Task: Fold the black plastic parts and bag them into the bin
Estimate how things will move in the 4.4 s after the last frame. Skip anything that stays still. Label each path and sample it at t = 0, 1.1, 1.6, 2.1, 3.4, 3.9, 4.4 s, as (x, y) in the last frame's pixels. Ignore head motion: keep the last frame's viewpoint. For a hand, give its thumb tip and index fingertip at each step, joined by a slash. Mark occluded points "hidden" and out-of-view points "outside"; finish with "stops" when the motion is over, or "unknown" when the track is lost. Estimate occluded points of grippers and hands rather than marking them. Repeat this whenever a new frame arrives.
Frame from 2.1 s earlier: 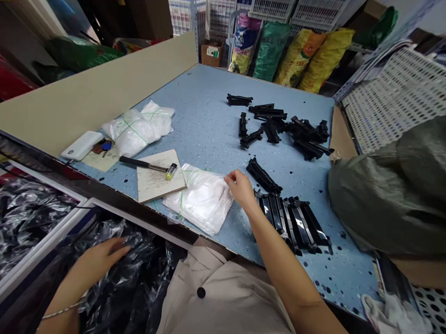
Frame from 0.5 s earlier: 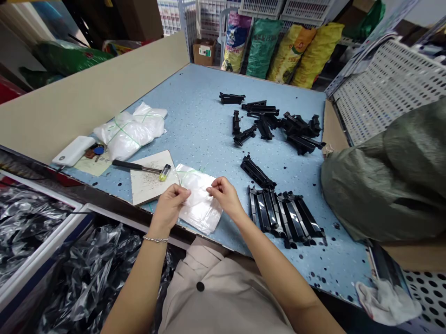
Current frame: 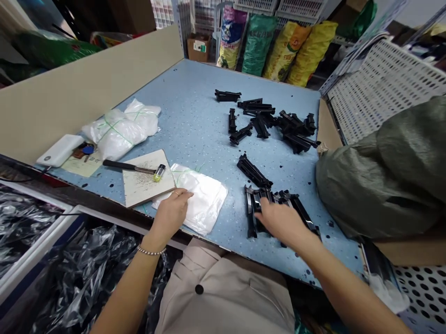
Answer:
black plastic part set: (255, 211) (213, 211) (187, 213) hidden hidden hidden hidden
black plastic part set: (270, 200) (270, 200) (270, 200) (269, 217) (211, 189) (199, 185) (202, 188)
clear plastic bag: (192, 198) (198, 206) (186, 209) hidden hidden hidden hidden
left hand: (186, 202)/(196, 197) (190, 214)/(202, 191) (193, 251)/(205, 234) unknown
right hand: (258, 212)/(259, 205) (221, 220)/(219, 220) (210, 235)/(204, 224) (266, 202)/(255, 199) (216, 199)/(209, 199) (206, 194)/(204, 197) (209, 198)/(205, 198)

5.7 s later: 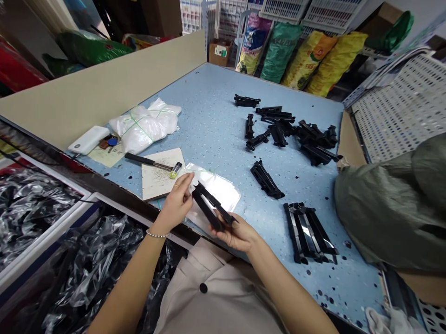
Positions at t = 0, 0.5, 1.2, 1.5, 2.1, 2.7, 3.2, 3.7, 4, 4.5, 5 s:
black plastic part set: (212, 207) (166, 235) hidden hidden hidden hidden hidden hidden hidden hidden hidden
black plastic part set: (298, 233) (298, 233) (276, 223) (261, 210) (220, 187) (220, 186) (229, 183) (220, 178) (214, 206) (187, 213) hidden
clear plastic bag: (200, 202) (166, 232) hidden hidden hidden hidden hidden hidden hidden hidden hidden
clear plastic bag: hidden hidden (217, 200) (216, 201) (201, 201) (206, 207) (207, 206) (200, 198) (201, 205) (186, 210) hidden
left hand: (192, 198)/(198, 175) (168, 265)/(178, 254) (221, 206)/(220, 206) (211, 194)/(204, 199) (194, 189)/(190, 193) (207, 194)/(204, 195) (208, 194)/(198, 197) (181, 191)/(188, 189) (191, 193)/(195, 173) (188, 244)/(196, 233) (161, 247)/(154, 254)
right hand: (218, 219)/(214, 216) (224, 245)/(215, 225) (283, 235)/(280, 224) (262, 222)/(256, 217) (219, 196)/(218, 196) (221, 198)/(220, 197) (226, 194)/(224, 193) (217, 187)/(218, 189) (222, 213)/(217, 213) (211, 230)/(207, 211) (319, 241)/(317, 235)

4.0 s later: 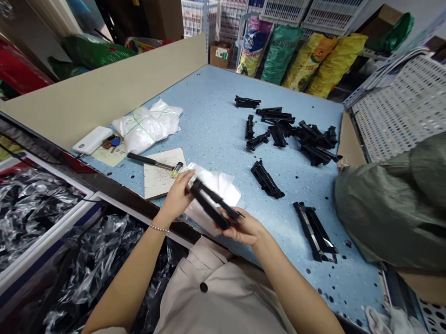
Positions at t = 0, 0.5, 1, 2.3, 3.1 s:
black plastic part set: (214, 204) (187, 211) hidden hidden hidden
black plastic part set: (315, 231) (315, 231) (310, 229) (234, 179) (227, 198)
clear plastic bag: (201, 204) (186, 207) hidden hidden hidden
clear plastic bag: hidden hidden hidden (202, 195) (204, 206)
left hand: (191, 192)/(195, 172) (188, 241)/(196, 230) (162, 245)/(154, 252) (195, 184)/(193, 183) (196, 210)/(201, 189)
right hand: (221, 211)/(216, 211) (210, 227)/(206, 209) (318, 239)/(316, 234) (233, 192)/(230, 190) (228, 205)/(215, 204)

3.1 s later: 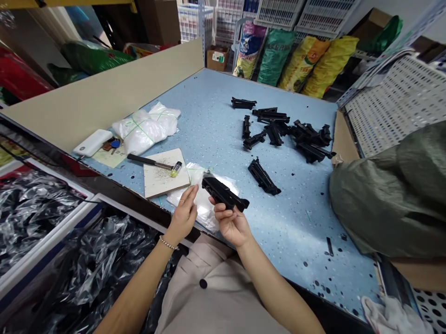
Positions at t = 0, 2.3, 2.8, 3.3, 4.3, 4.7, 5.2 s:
black plastic part set: (264, 177) (255, 215) (253, 220) (249, 203) (254, 218) (255, 222) (261, 223)
left hand: (195, 206)/(199, 186) (264, 212)/(258, 202) (264, 207)/(260, 215) (261, 203)/(252, 197) unknown
right hand: (225, 200)/(213, 200) (269, 194)/(265, 202) (252, 247)/(252, 240) (257, 229)/(252, 233) (246, 258)/(249, 273) (285, 161)/(282, 161) (318, 129)/(324, 129)

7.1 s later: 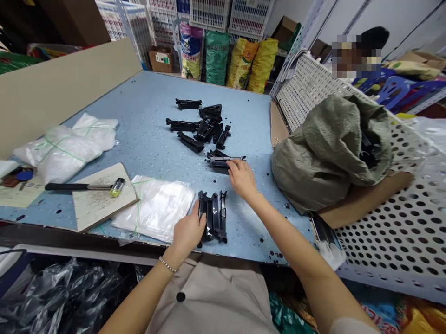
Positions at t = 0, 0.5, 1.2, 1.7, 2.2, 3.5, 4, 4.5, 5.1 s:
black plastic part set: (205, 217) hidden hidden (234, 220) stops
black plastic part set: (224, 162) (209, 201) (203, 205) (215, 223) (225, 222) stops
black plastic part set: (220, 168) (220, 168) (220, 168) (222, 155) (211, 192) (207, 214) (207, 214) hidden hidden
black plastic part set: (224, 136) (224, 136) (224, 136) (224, 136) (224, 136) (201, 176) (200, 205) (206, 226) (201, 198)
left hand: (204, 214)/(197, 202) (207, 185)/(214, 177) (206, 183)/(204, 184) (208, 203)/(208, 192) (216, 195)/(212, 178) (202, 173)/(194, 166) (204, 190)/(199, 177) (212, 235)/(218, 233) (200, 172)/(200, 168)
right hand: (229, 174)/(225, 171) (221, 199)/(212, 208) (209, 227)/(215, 228) (229, 166)/(232, 156) (221, 186)/(221, 179) (213, 187)/(209, 174) (206, 180)/(208, 180) (214, 197)/(224, 201) (209, 197)/(217, 218)

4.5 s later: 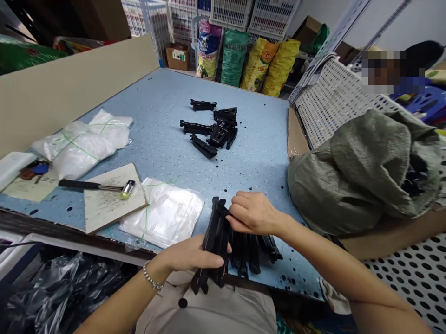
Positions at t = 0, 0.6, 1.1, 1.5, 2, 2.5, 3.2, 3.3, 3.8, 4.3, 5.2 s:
black plastic part set: (269, 246) (269, 246) (269, 246) (269, 246) (269, 246) (267, 233) stops
black plastic part set: (215, 241) (215, 212) (213, 219) (220, 222) (214, 225) (215, 221) (201, 213) (199, 212) (171, 200) (166, 203) (179, 209)
clear plastic bag: hidden hidden hidden hidden hidden hidden (175, 217) (176, 219) (163, 222) (166, 225) (165, 218)
left hand: (226, 261)/(229, 256) (214, 185)/(215, 181) (217, 233)/(219, 219) (225, 233)/(224, 211) (218, 215)/(220, 221) (212, 207)/(224, 217) (181, 216)/(179, 222) (179, 213)/(174, 219) (162, 213)/(153, 220) (169, 219)/(157, 223) (151, 219)/(161, 202)
right hand: (229, 216)/(238, 220) (225, 218)/(232, 244) (230, 209)/(230, 201) (229, 208)/(232, 210) (213, 256)/(216, 247) (264, 224)/(263, 212) (213, 229)/(210, 222) (213, 227)/(208, 221) (188, 208)/(185, 207) (188, 211)/(183, 212) (196, 220)/(187, 222)

